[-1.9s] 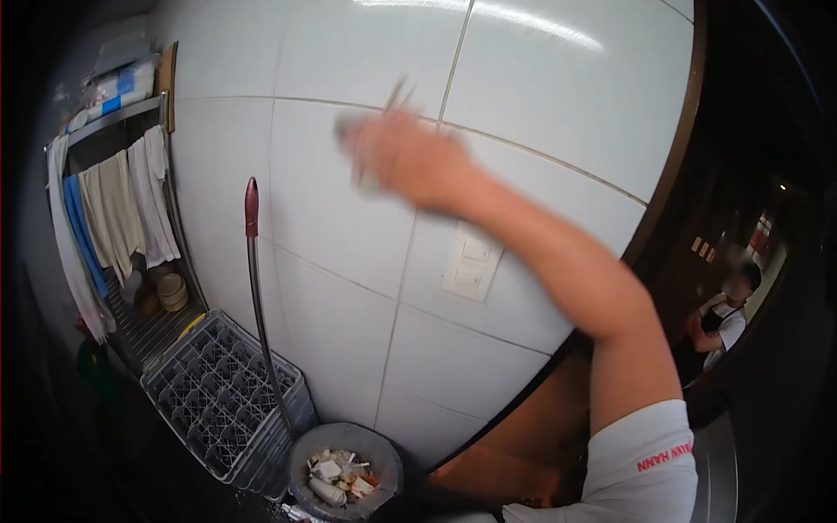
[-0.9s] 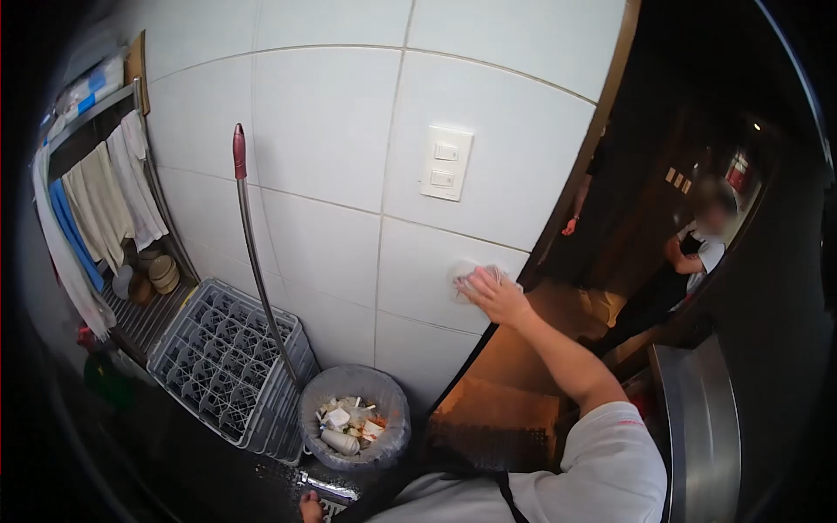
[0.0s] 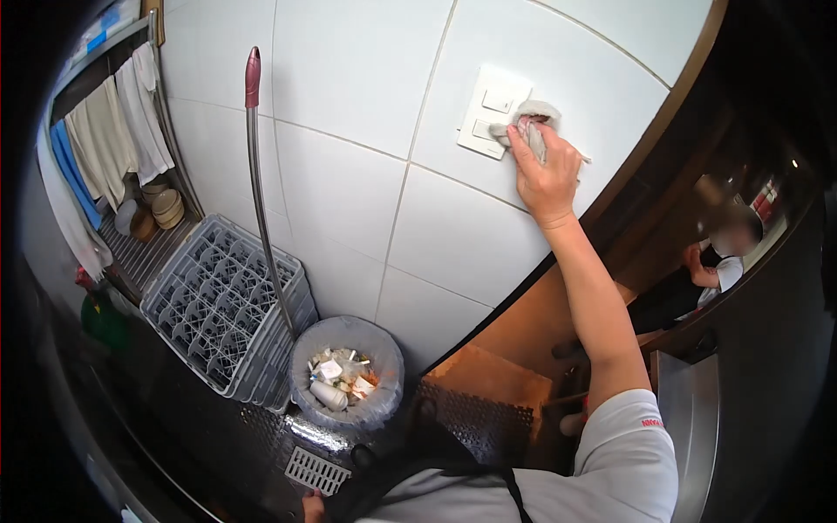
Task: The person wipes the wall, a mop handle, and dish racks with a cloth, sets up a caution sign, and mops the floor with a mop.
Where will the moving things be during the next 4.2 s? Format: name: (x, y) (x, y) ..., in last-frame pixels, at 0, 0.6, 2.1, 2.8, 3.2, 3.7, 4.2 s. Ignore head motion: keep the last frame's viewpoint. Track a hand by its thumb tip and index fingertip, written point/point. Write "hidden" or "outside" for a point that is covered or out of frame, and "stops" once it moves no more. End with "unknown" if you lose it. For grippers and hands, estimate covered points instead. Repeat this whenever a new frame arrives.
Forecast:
grey cleaning cloth: (532, 126) (554, 88) (532, 140) (548, 98) (547, 101) stops
left hand: (313, 483)/(318, 486) (319, 477)/(321, 478) (315, 485)/(315, 488) outside (368, 509)/outside outside (391, 501)/outside
right hand: (525, 146)/(512, 125) (525, 99)/(532, 96) (502, 142)/(514, 144) (516, 105)/(533, 106) (515, 108)/(531, 109) stops

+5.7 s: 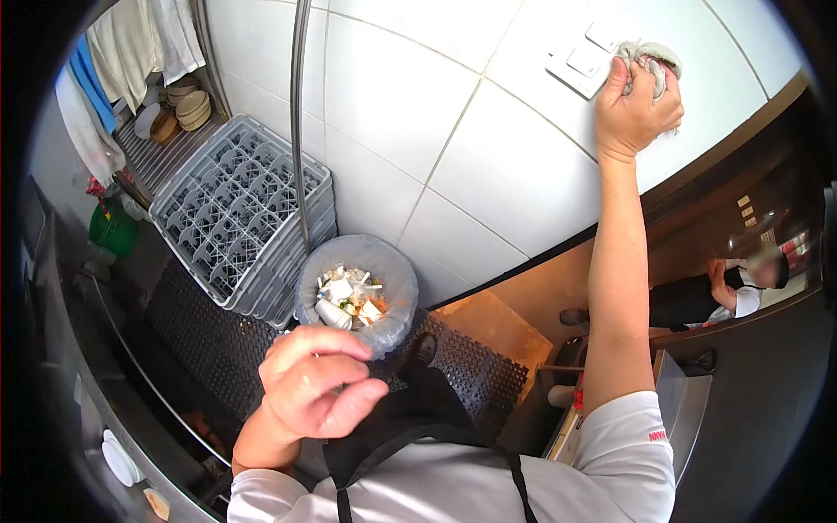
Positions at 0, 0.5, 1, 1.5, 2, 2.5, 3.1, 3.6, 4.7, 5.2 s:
grey cleaning cloth: (650, 63) (648, 63) (649, 62) (651, 60) (644, 60) (648, 62) (654, 41) (657, 42) outside (542, 40)
left hand: (388, 381)/(360, 369) (333, 357)/(324, 359) (327, 360)/(319, 360) (299, 358)/(292, 356) (306, 361)/(299, 360) (314, 364)/(308, 364) (329, 363)/(320, 359) (336, 367)/(327, 362) (565, 2)/outside (553, 47)/(545, 35)
right hand: (612, 58)/(628, 63) (612, 57)/(627, 64) (613, 58)/(629, 64) (614, 59)/(632, 67) (614, 58)/(631, 64) (614, 58)/(629, 63) (625, 39)/(641, 35) (629, 40)/(636, 34) (670, 231)/(670, 213) (656, 207)/(657, 188)

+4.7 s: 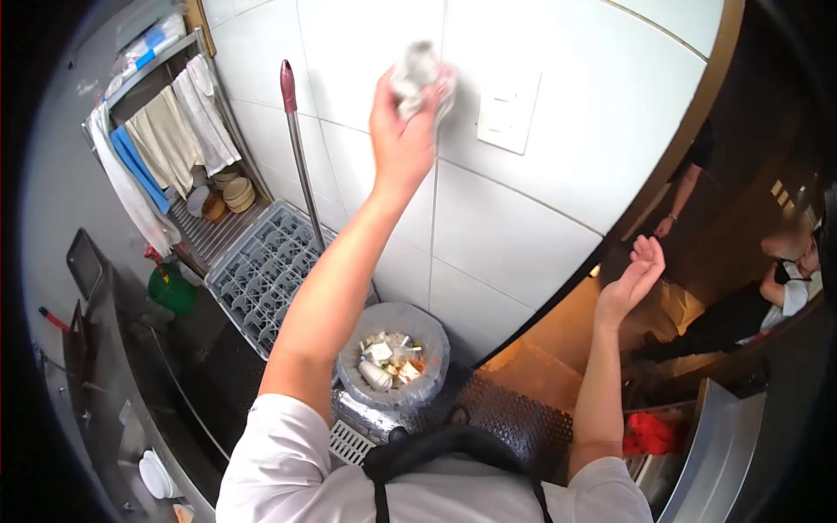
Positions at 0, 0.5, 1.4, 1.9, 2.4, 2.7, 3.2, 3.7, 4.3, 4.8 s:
grey cleaning cloth: (421, 78) (463, 114) (473, 53) (524, 58) (544, 71) (528, 63) (533, 69) (540, 76) (466, 115) (466, 118)
left hand: (436, 87)/(424, 68) (475, 116)/(466, 108) (482, 66)/(476, 58) (490, 55)/(515, 55) (513, 66)/(539, 68) (498, 59)/(522, 60) (499, 63)/(526, 63) (498, 65)/(530, 64) (477, 121)/(468, 120) (475, 119)/(469, 119)
right hand: (645, 260)/(649, 239) (627, 238)/(636, 216) (618, 230)/(631, 219) (617, 230)/(630, 220) stops

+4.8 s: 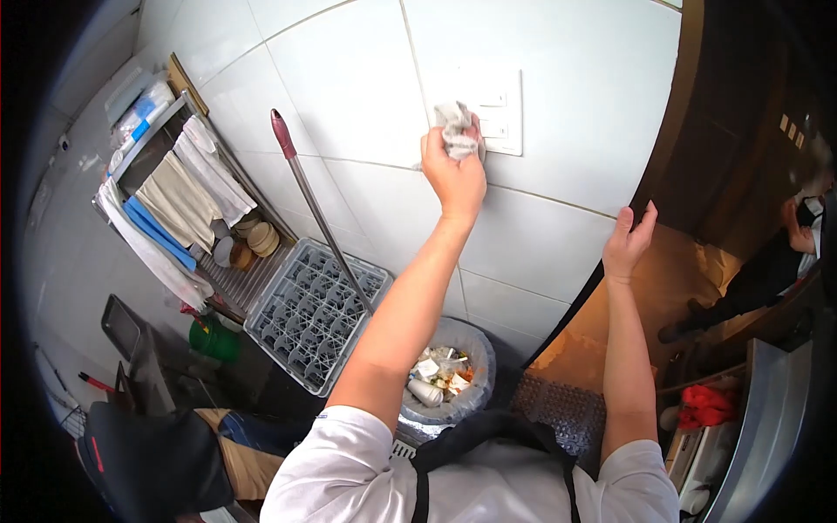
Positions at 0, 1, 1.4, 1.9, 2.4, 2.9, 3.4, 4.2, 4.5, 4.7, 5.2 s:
grey cleaning cloth: (456, 129) (478, 154) (445, 150) (460, 144) hidden hidden hidden (443, 100) (531, 143) (535, 112) (439, 134)
left hand: (465, 129)/(460, 130) (488, 145)/(480, 147) (455, 137)/(449, 134) (486, 137)/(467, 132) (500, 133)/(487, 132) (505, 132)/(493, 132) (507, 137)/(498, 137) (475, 95)/(457, 90) (518, 154)/(528, 141) (517, 122)/(536, 103) (455, 148)/(444, 121)

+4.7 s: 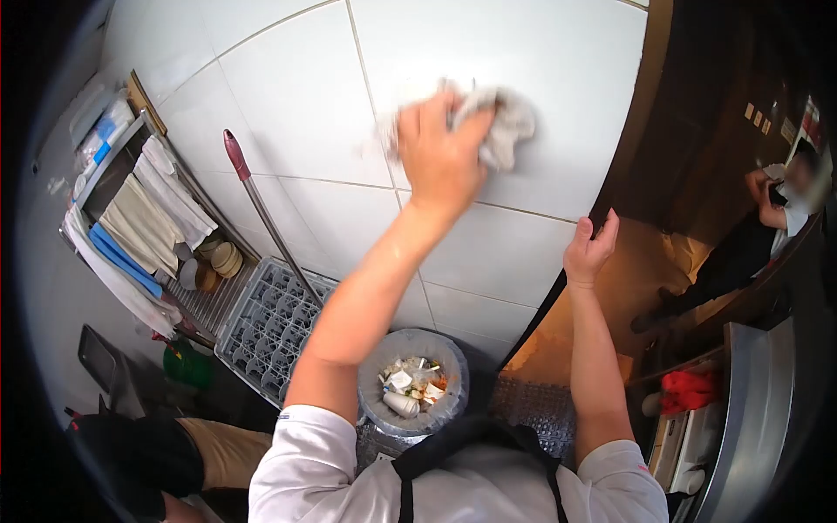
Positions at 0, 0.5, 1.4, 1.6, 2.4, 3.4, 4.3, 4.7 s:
grey cleaning cloth: (489, 122) (391, 148) outside outside outside (310, 4) (392, 263) (449, 441)
left hand: (471, 133)/(490, 113) (409, 161)/(396, 134) outside outside outside (364, 10)/outside (398, 257)/(388, 255) (438, 416)/(437, 420)
right hand: (584, 216)/(606, 204) (584, 216)/(602, 204) (583, 219)/(599, 207) (590, 224)/(599, 207) (564, 375)/(549, 383) (578, 405)/(557, 419) (562, 410)/(553, 426) (542, 409)/(539, 423)

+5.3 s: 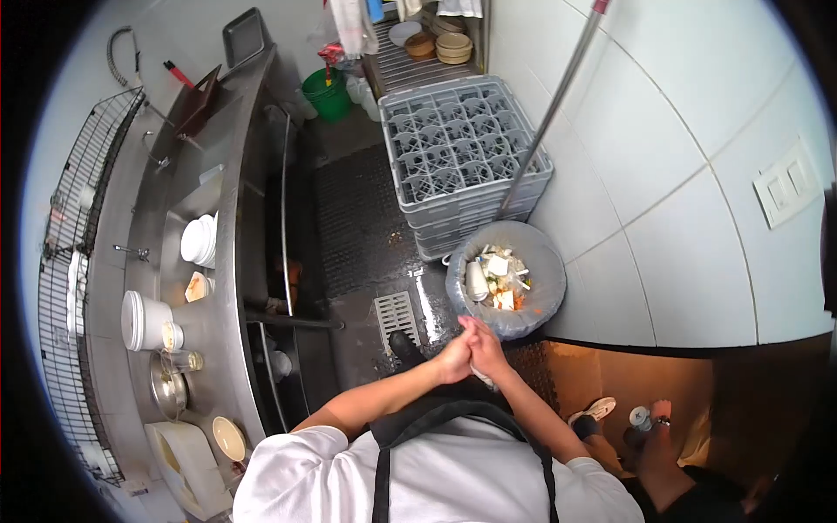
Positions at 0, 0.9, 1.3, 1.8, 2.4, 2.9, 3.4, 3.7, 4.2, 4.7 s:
grey cleaning cloth: (480, 369) (573, 66) (547, 72) (450, 168) (479, 112) (433, 199) (468, 135) (443, 122) (441, 108) (439, 139)
mop with metal pole and maroon grip: (548, 120) (548, 120) (549, 122) (520, 227) (494, 168) (535, 211) (496, 141) (493, 137) (492, 131) (483, 148)
left hand: (469, 323)/(494, 334) (344, 208)/(356, 212) (321, 160)/(326, 169) (352, 116)/(359, 123) (369, 133)/(379, 141) (374, 16)/outside outside (479, 41)/(504, 31) (481, 45)/(504, 37) (452, 52)/(476, 40)
right hand: (466, 336)/(464, 319) (618, 49)/(609, 50) (563, 47)/(573, 64) (470, 157)/(470, 169) (493, 98)/(499, 114) (453, 177)/(466, 192) (460, 137)/(470, 147) (469, 99)/(489, 113) (467, 86)/(480, 102) (453, 124)/(462, 140)

